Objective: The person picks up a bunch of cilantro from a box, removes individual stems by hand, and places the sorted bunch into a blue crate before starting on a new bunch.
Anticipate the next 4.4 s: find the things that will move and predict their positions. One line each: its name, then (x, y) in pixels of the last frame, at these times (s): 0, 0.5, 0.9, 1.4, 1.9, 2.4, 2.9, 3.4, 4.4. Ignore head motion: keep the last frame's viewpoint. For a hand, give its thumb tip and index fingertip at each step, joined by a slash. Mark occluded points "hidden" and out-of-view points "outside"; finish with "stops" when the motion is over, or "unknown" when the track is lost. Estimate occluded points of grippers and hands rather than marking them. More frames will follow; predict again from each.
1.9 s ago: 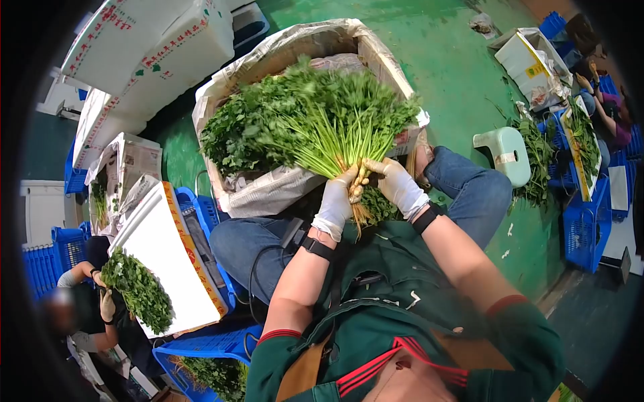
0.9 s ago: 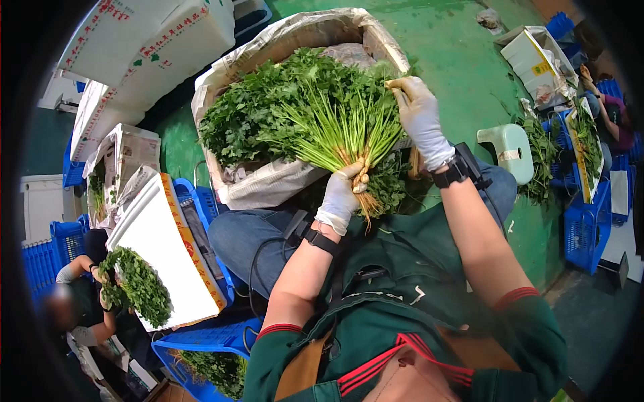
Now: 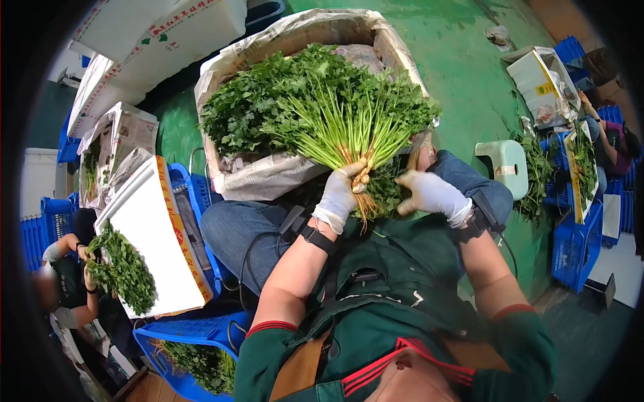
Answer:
bunch of cilantro with roots: (352, 129) (340, 128) (342, 127) (344, 122) (333, 119) (332, 116) (327, 120) (336, 119) (326, 123)
left hand: (362, 160)/(366, 160) (360, 160)/(367, 160) (361, 159)/(368, 158) (353, 155)/(359, 154) (353, 153)/(360, 156) (343, 147)/(356, 151) (347, 150)/(355, 151) (345, 152)/(356, 154) (347, 155)/(354, 153)
right hand: (395, 197)/(394, 178) (356, 96)/(363, 97) (375, 103)/(370, 101) (417, 145)/(411, 148) (343, 117)/(356, 113) (354, 125)/(355, 130) (343, 112)/(355, 108) (357, 153)/(358, 153) (346, 124)/(361, 118)

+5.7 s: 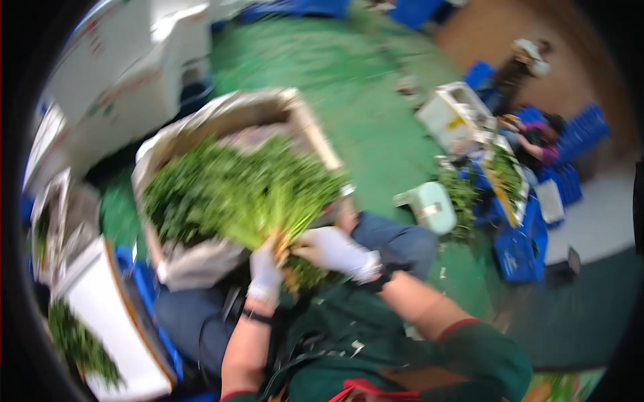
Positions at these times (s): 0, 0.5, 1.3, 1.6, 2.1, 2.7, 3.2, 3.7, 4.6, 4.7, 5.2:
bunch of cilantro with roots: (272, 206) (265, 201) (261, 194) (274, 199) (273, 199) (277, 200) (279, 204) (280, 202) stops
left hand: (274, 233)/(281, 230) (267, 227)/(277, 230) (279, 237)/(275, 227) (284, 234)/(286, 230) (284, 234)/(293, 238) (277, 230)/(292, 236) (283, 236)/(291, 237) (277, 233)/(292, 236) (279, 234)/(288, 235) (278, 233)/(287, 235) (290, 237)/(292, 240)
right hand: (302, 254)/(301, 246) (277, 228)/(267, 221) (251, 238)/(262, 209) (278, 214)/(283, 210) (275, 208)/(287, 195) (285, 220)/(296, 212) (289, 231)/(292, 211) (283, 233)/(284, 225) (292, 232)/(292, 234) (310, 240)/(306, 240) (277, 221)/(286, 199)

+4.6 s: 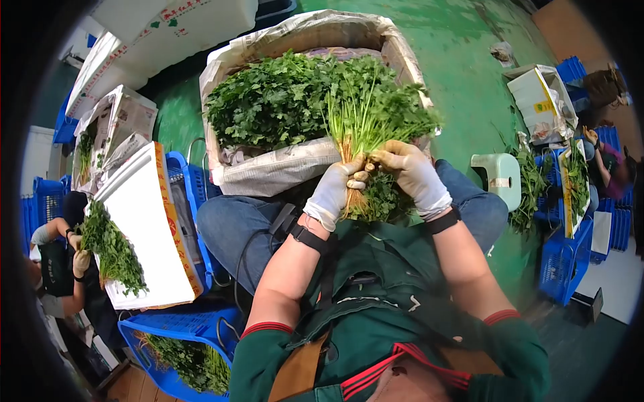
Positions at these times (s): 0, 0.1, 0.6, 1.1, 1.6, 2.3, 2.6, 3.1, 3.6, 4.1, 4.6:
bunch of cilantro with roots: (370, 123) (370, 123) (371, 119) (367, 119) (366, 118) (362, 118) (364, 119) (364, 116) (366, 119) (362, 115) (364, 111)
left hand: (360, 155)/(369, 159) (359, 154)/(368, 158) (371, 161)/(372, 165) (373, 157)/(373, 164) (363, 151)/(370, 161) (363, 153)/(368, 161) (363, 154)/(368, 162) (362, 152)/(369, 161) (358, 154)/(366, 158) (362, 152)/(367, 159) (355, 147)/(367, 158)
right hand: (378, 155)/(377, 158) (399, 168)/(394, 167) (363, 140)/(377, 120) (369, 124)/(378, 118) (380, 128)/(381, 124) (361, 124)/(372, 119) (388, 112)/(390, 113) (368, 128)/(377, 134) (360, 170)/(369, 167) (357, 115)/(369, 118) (362, 115)/(370, 117)

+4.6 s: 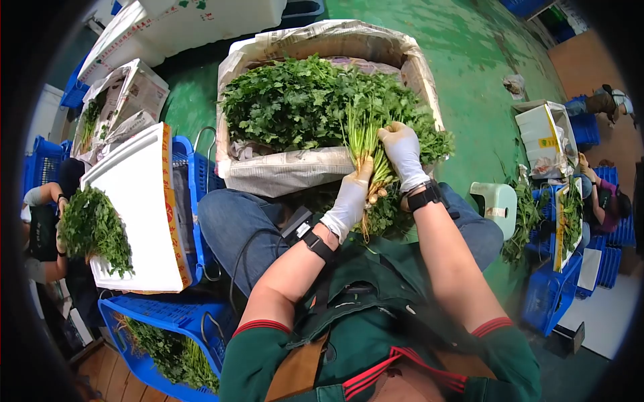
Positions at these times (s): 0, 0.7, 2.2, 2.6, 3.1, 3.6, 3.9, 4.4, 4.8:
right hand: (379, 130)/(385, 133) (368, 165)/(373, 162) (382, 131)/(392, 138) (393, 124)/(401, 130) (374, 142)/(392, 146) (376, 151)/(389, 156) (345, 141)/(369, 139) (370, 136)/(375, 136) (366, 165)/(367, 158)

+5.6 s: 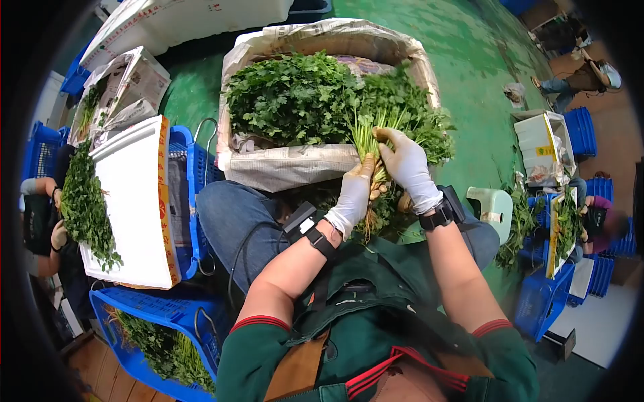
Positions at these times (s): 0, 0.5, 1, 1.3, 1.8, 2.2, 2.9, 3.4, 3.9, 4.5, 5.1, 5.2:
bunch of cilantro with roots: (389, 126) (385, 130) (388, 131) (387, 130) (398, 124) (393, 129) (471, 110) (399, 132) (394, 134) (391, 129) (396, 132) (397, 132)
left hand: (370, 156)/(381, 165) (372, 157)/(383, 165) (374, 157)/(386, 165) (377, 161)/(386, 165) (383, 175)/(383, 167) (375, 162)/(380, 164) (445, 168)/(419, 128) (384, 168)/(385, 180) (378, 158)/(396, 175) (373, 156)/(390, 178) (375, 160)/(388, 171) (375, 159)/(388, 171)
right hand: (380, 147)/(379, 133) (372, 120)/(380, 119) (377, 118)/(381, 121) (377, 136)/(376, 141) (358, 145)/(363, 135) (383, 190)/(381, 178) (456, 162)/(434, 141) (394, 166)/(384, 167) (395, 166)/(384, 176) (389, 141)/(397, 148) (385, 173)/(385, 170) (385, 174)/(385, 171)

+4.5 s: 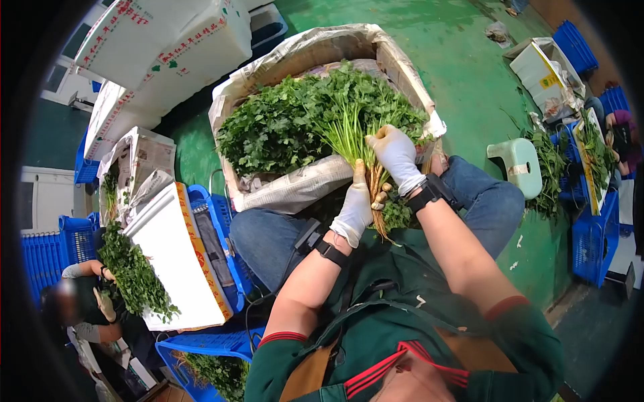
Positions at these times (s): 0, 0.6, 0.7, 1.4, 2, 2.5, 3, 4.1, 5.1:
left hand: (357, 158)/(383, 172) (361, 160)/(377, 166) (361, 160)/(377, 167) (364, 159)/(375, 170) (362, 157)/(375, 166) (360, 160)/(370, 169) (361, 159)/(371, 169) (368, 161)/(371, 170) (364, 165)/(366, 170)
right hand: (369, 137)/(381, 140) (374, 169)/(374, 166) (373, 171)/(373, 168) (369, 146)/(361, 137) (375, 167)/(367, 150) (369, 176)/(375, 174) (368, 171)/(384, 167) (373, 123)/(385, 118) (418, 80)/(419, 80)

